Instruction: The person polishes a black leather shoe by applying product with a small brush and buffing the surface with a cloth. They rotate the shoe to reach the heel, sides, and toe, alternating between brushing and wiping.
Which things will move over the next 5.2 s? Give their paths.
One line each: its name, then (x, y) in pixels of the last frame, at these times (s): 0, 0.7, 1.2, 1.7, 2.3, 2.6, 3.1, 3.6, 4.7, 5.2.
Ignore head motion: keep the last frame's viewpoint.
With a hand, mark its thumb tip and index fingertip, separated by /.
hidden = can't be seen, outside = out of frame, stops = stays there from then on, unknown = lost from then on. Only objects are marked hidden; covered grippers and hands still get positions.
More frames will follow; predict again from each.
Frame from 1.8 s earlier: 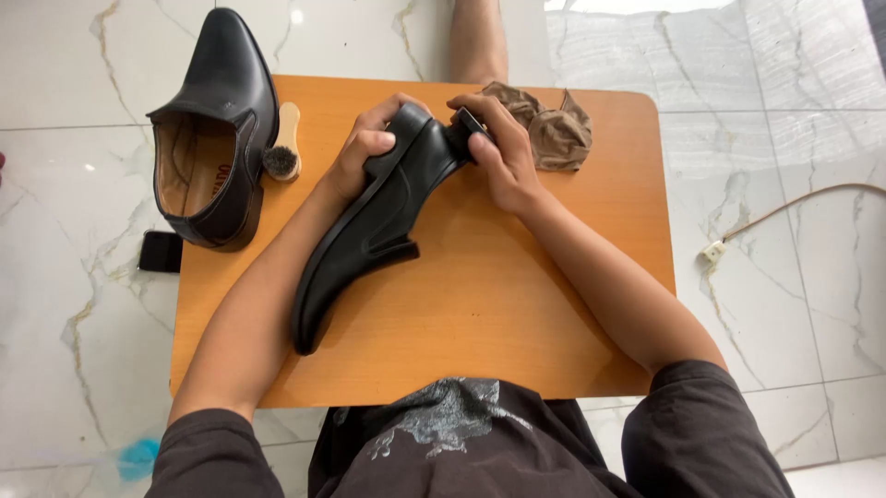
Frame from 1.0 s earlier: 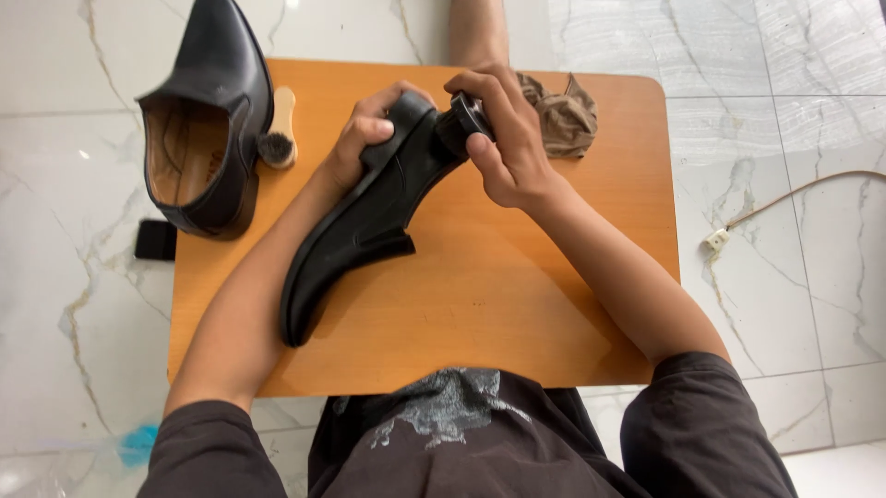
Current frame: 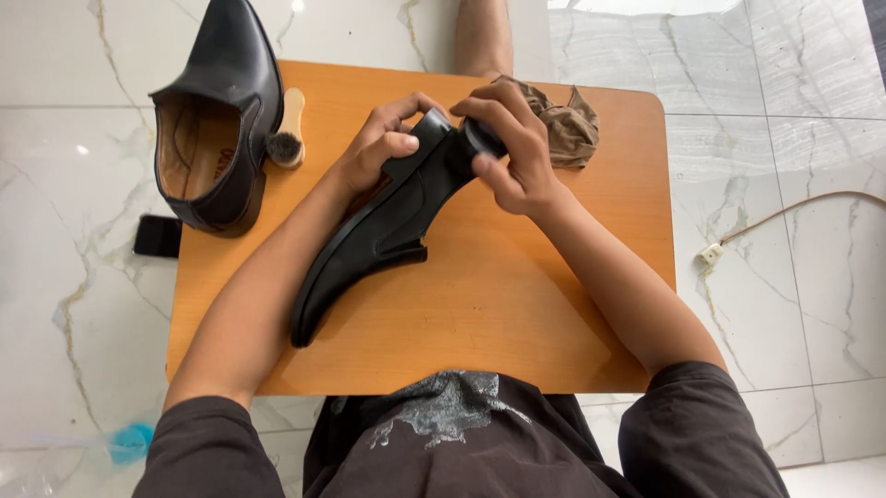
black leather slip-on shoe: (378, 225) (395, 234) (385, 230) (384, 230) (393, 228) (381, 228) (387, 224) (395, 222) (386, 233) (390, 225)
black oval shoe brush: (475, 142) (480, 134) (472, 165) (468, 186) (480, 153) (464, 193) (465, 181) (476, 142) (465, 131) (486, 116)
left hand: (409, 145)/(442, 122) (428, 159)/(448, 127) (417, 149)/(437, 119) (424, 155)/(443, 124) (428, 149)/(443, 122) (419, 150)/(441, 122) (415, 145)/(437, 118) (424, 144)/(439, 119) (421, 158)/(443, 127) (412, 146)/(438, 119)
right hand: (472, 156)/(461, 108) (477, 141)/(465, 104) (448, 193)/(465, 126) (443, 209)/(470, 155) (476, 167)/(476, 115) (441, 221)/(446, 140) (444, 204)/(444, 126) (447, 172)/(480, 106) (489, 121)/(458, 95) (517, 104)/(469, 85)

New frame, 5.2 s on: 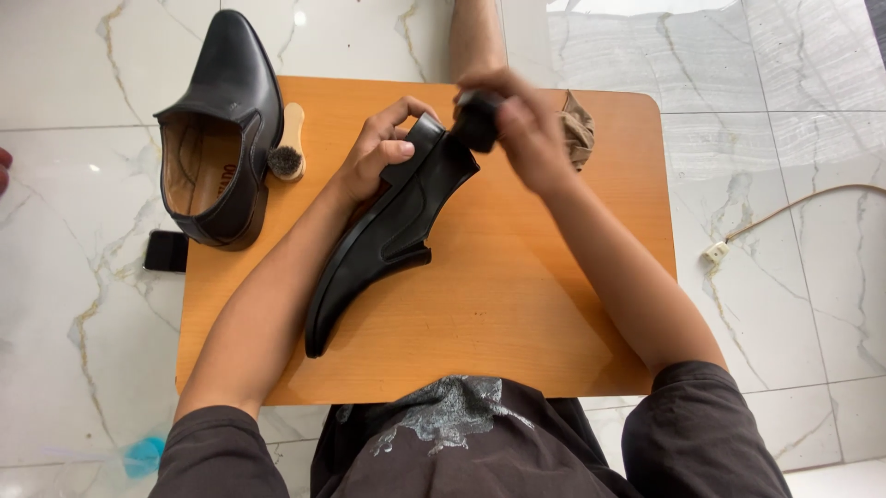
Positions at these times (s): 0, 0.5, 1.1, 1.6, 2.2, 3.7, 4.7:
black leather slip-on shoe: (386, 230) (384, 230) (378, 224) (405, 234) (400, 234) (386, 227) (382, 226)
black oval shoe brush: (478, 119) (476, 124) (475, 125) (486, 106) (484, 113) (473, 139) (457, 157)
left hand: (406, 151)/(432, 123) (396, 148)/(421, 115) (386, 138)/(420, 111) (416, 148)/(438, 112) (411, 149)/(424, 101) (398, 143)/(419, 113) (394, 136)/(417, 108)
right hand: (508, 106)/(461, 89) (513, 90)/(453, 105) (515, 96)/(468, 95) (533, 73)/(462, 85) (523, 92)/(465, 78) (467, 152)/(462, 104) (442, 182)/(437, 118)

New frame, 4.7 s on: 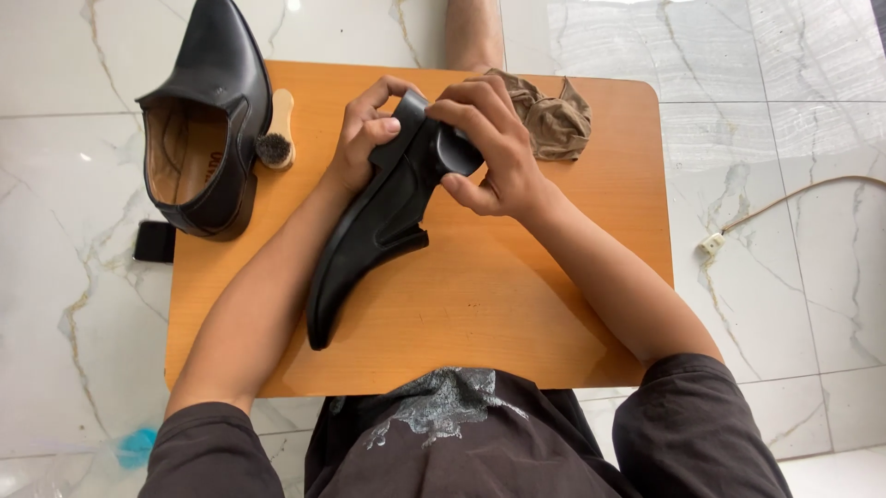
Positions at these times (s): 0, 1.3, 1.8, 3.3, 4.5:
black leather slip-on shoe: (379, 219) (387, 226) (382, 230) (391, 229) (386, 236)
black oval shoe brush: (455, 148) (465, 112) (463, 134) (471, 125) (469, 141)
left hand: (391, 127)/(415, 99) (404, 143)/(422, 112) (408, 145)/(426, 112) (411, 143)/(423, 112) (420, 159)/(435, 123)
right hand: (440, 173)/(435, 108) (465, 120)/(464, 61) (433, 160)/(449, 106) (475, 126)/(459, 102) (465, 150)/(462, 114)

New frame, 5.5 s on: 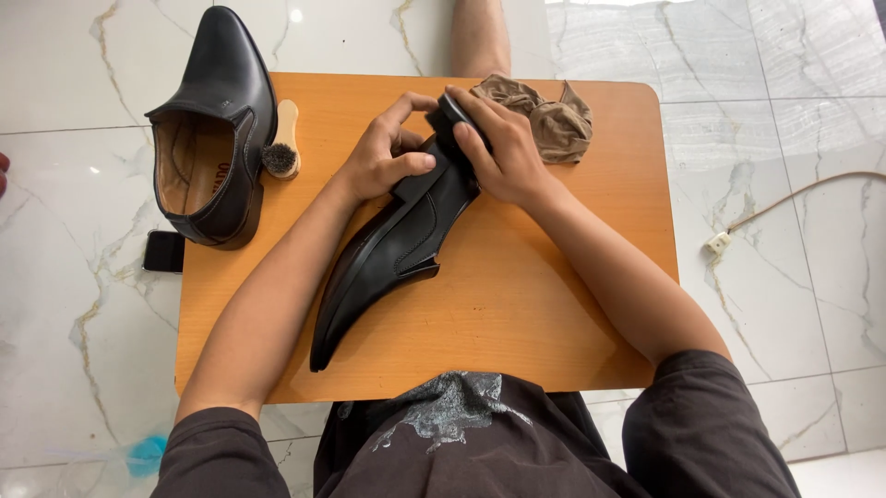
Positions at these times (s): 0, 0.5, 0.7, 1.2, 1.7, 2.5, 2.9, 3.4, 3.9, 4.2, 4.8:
black leather slip-on shoe: (392, 242) (375, 248) (394, 236) (403, 226) (407, 228) (394, 240) (392, 234) (390, 243) stops
black oval shoe brush: (455, 125) (456, 143) (467, 137) (457, 132) (459, 123) (463, 143) (472, 137) (468, 141) (469, 142) (468, 139) (462, 138)
left hand: (426, 163)/(434, 109) (412, 162)/(432, 100) (424, 152)/(428, 102) (416, 130)/(415, 102) (420, 167)/(428, 109) (414, 177)/(438, 104) (411, 168)/(436, 102) (417, 173)/(439, 108) (413, 170)/(432, 103) (410, 164)/(427, 101) (408, 163)/(427, 99)
right hand: (459, 125)/(453, 83) (462, 148)/(454, 103) (470, 146)/(465, 101) (451, 143)/(457, 93) (463, 117)/(456, 94) (467, 121)/(468, 148) (481, 109)/(470, 142) (477, 125)/(459, 104) (481, 124)/(458, 103) (485, 118)/(471, 132) (472, 123)/(469, 131)

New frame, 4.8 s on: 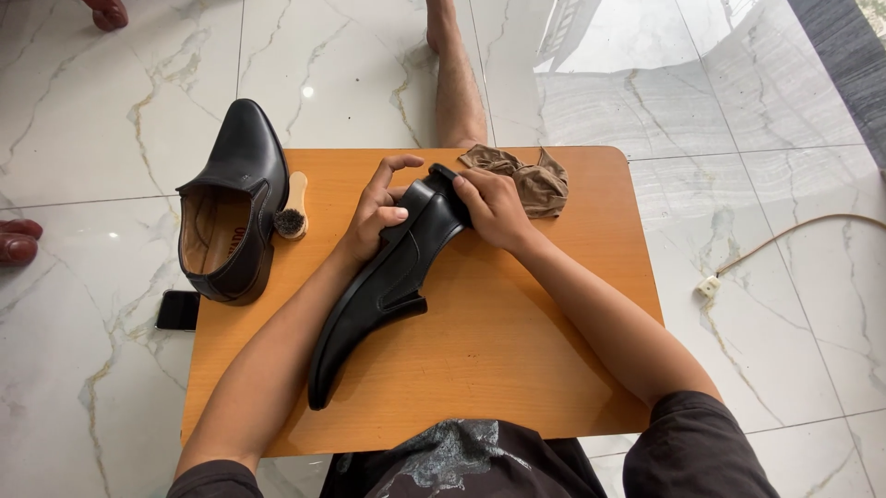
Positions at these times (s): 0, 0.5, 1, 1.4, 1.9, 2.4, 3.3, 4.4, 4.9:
left hand: (400, 216)/(417, 159) (401, 217)/(411, 157) (402, 215)/(412, 157) (396, 209)/(406, 157) (402, 208)/(402, 155) (404, 210)/(402, 158) (389, 205)/(394, 150) (391, 199)/(398, 147) (399, 205)/(409, 153)
right hand: (459, 178)/(456, 184) (466, 167)/(447, 161) (464, 172)/(444, 166) (465, 172)/(446, 158) (445, 202)/(436, 163) (450, 182)/(443, 156) (468, 166)/(447, 155) (461, 166)/(446, 152) (469, 162)/(449, 162)

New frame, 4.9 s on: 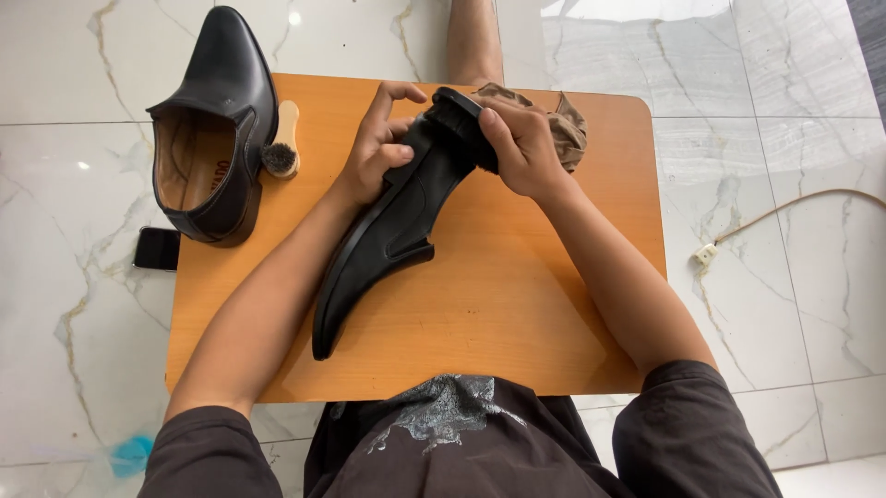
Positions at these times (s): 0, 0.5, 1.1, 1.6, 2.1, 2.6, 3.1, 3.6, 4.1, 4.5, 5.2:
left hand: (405, 154)/(417, 96) (400, 157)/(414, 93) (399, 156)/(409, 91) (398, 159)/(400, 98) (391, 157)/(400, 89) (399, 162)/(405, 96) (401, 162)/(406, 99) (409, 166)/(413, 101) (392, 158)/(402, 96) stops
right hand: (484, 109)/(461, 108) (466, 125)/(460, 130) (470, 118)/(452, 101) (459, 132)/(449, 84) (481, 125)/(458, 91) (466, 127)/(454, 115) (476, 126)/(449, 99) (469, 124)/(450, 108) (475, 126)/(458, 108) (479, 116)/(451, 94) (469, 131)/(449, 87)

